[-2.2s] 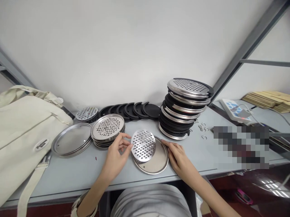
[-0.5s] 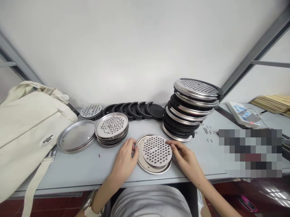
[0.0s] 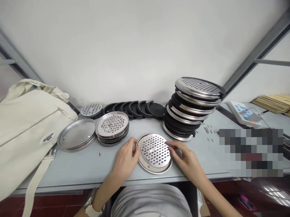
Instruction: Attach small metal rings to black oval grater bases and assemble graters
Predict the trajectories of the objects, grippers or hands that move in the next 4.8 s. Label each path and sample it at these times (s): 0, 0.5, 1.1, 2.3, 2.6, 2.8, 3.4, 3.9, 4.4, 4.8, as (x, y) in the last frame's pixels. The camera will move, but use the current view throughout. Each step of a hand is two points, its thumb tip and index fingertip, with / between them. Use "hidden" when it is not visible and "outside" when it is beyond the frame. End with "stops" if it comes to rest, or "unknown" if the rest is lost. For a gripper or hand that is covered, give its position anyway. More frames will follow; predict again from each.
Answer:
small perforated metal disc: (155, 151) (155, 154) (155, 156) (154, 155) (154, 155) (153, 152) (156, 151) (155, 156) stops
left hand: (138, 146)/(138, 146) (136, 148)/(137, 146) (136, 148)/(138, 148) (136, 148)/(138, 149) (136, 148)/(138, 149) (135, 150)/(137, 142) (144, 149)/(150, 141) (147, 150)/(149, 143) stops
right hand: (170, 147)/(166, 144) (170, 152)/(165, 144) (169, 149)/(164, 150) (169, 145)/(162, 146) (169, 147)/(162, 146) (169, 151)/(163, 141) (164, 143)/(159, 136) (162, 148)/(157, 139) (160, 151)/(155, 144) (162, 149)/(156, 141)

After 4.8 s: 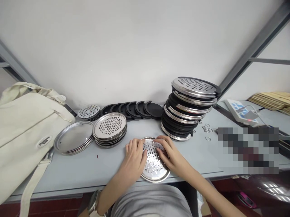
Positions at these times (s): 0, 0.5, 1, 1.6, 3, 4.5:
left hand: (145, 150)/(147, 143) (144, 145)/(145, 147) (145, 139)/(144, 147) (144, 140)/(144, 147) (146, 143)/(148, 147) (145, 143)/(148, 147)
right hand: (159, 149)/(153, 142) (157, 151)/(152, 142) (156, 153)/(151, 143) (156, 153)/(148, 145) (158, 149)/(149, 142) (157, 152)/(150, 147)

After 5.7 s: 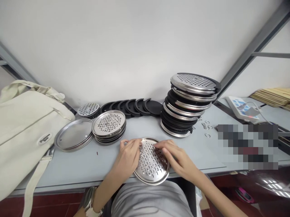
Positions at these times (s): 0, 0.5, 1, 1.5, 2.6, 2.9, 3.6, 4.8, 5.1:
small perforated metal disc: (151, 160) (150, 160) (149, 159) (149, 160) (150, 162) (150, 162) (151, 159) (149, 152) (147, 143)
round solid metal tray: (151, 161) (150, 161) (149, 160) (149, 161) (150, 163) (150, 163) (151, 161) (149, 154) (147, 144)
left hand: (137, 147)/(144, 143) (135, 145)/(141, 142) (133, 144)/(137, 144) (134, 145)/(138, 143) (135, 145)/(138, 144) (134, 145)/(138, 144) (134, 144)/(137, 142) (142, 175)/(140, 165) (133, 156)/(137, 154)
right hand: (163, 150)/(154, 147) (155, 166)/(145, 161) (157, 168)/(145, 159) (148, 183)/(144, 148) (150, 182)/(143, 148) (149, 183)/(145, 148) (166, 143)/(165, 141) (177, 144)/(173, 137) (178, 143)/(173, 137)

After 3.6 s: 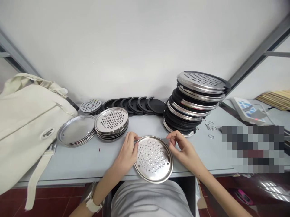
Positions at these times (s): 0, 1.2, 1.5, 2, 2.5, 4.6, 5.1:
small perforated metal disc: (153, 158) (151, 151) (150, 141) stops
round solid metal tray: (153, 159) (151, 152) (150, 142) stops
black oval grater base: (156, 105) (156, 105) (156, 105) (156, 105) (156, 105) (156, 105) (156, 97)
left hand: (136, 142)/(140, 140) (144, 174)/(142, 163) (136, 154)/(139, 152) (136, 155)/(140, 152) (136, 154)/(141, 152) (150, 105)/(150, 108) (144, 98)/(150, 101)
right hand: (169, 143)/(168, 140) (181, 143)/(177, 136) (181, 143)/(177, 136) (184, 143)/(179, 136) (201, 157)/(193, 144) unknown

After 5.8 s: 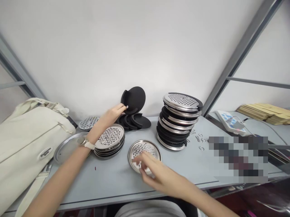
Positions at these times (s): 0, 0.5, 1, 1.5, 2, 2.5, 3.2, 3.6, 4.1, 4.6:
round solid metal tray: (145, 157) (145, 157) (145, 157) (145, 157) hidden hidden hidden hidden hidden (151, 148)
rimmed perforated metal lid: (109, 137) (107, 135) (129, 121) (142, 164) (147, 154) (151, 156) (151, 159) (173, 176) (173, 158) (149, 152)
black oval grater base: (134, 100) (109, 103) (98, 102) (99, 113) (104, 114) (120, 121) (148, 137) (149, 142) (144, 148) (144, 147)
left hand: (123, 112)/(128, 111) (109, 120)/(111, 117) (104, 121)/(107, 118) (109, 126)/(114, 128) (111, 128)/(117, 129) (121, 136)/(128, 137) (136, 149)/(140, 151) (135, 151)/(139, 152) (134, 148)/(143, 144) (138, 148)/(140, 138)
right hand: (142, 173)/(134, 167) (121, 139)/(120, 141) (151, 126)/(149, 127) (160, 153)/(162, 156) (163, 149)/(163, 153) (164, 154)/(172, 158) (162, 153)/(170, 156) (183, 163)/(177, 155) (192, 160)/(188, 143) (166, 159)/(163, 145)

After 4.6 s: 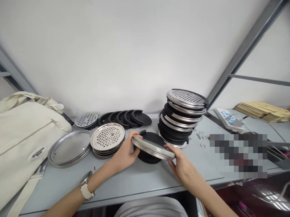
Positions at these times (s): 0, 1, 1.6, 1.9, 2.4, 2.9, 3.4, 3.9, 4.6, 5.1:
round solid metal tray: (153, 146) (155, 149) (154, 150) (157, 154) (158, 163) (162, 151) (159, 147) (171, 153) hidden hidden
rimmed perforated metal lid: (153, 151) hidden hidden hidden hidden hidden hidden (172, 149) (163, 153) (163, 161)
black oval grater base: (149, 149) (149, 149) (149, 149) (149, 149) (149, 149) (149, 149) (149, 149) (149, 148) (149, 164) (149, 158)
left hand: (140, 146)/(142, 136) (136, 141)/(142, 131) (142, 141)/(142, 137) (146, 146)/(144, 140) (149, 151)/(150, 146) (151, 154)/(151, 155) (148, 148)/(150, 148) (140, 143)/(143, 141) (137, 151)/(144, 140) (135, 150)/(144, 141)
right hand: (169, 158)/(167, 143) (172, 158)/(160, 149) (179, 151)/(174, 138) (169, 156)/(165, 143) (166, 154)/(159, 146) (176, 143)/(169, 137) (167, 154)/(161, 151) (178, 159)/(171, 146) (178, 158)/(167, 150) (177, 167)/(165, 156)

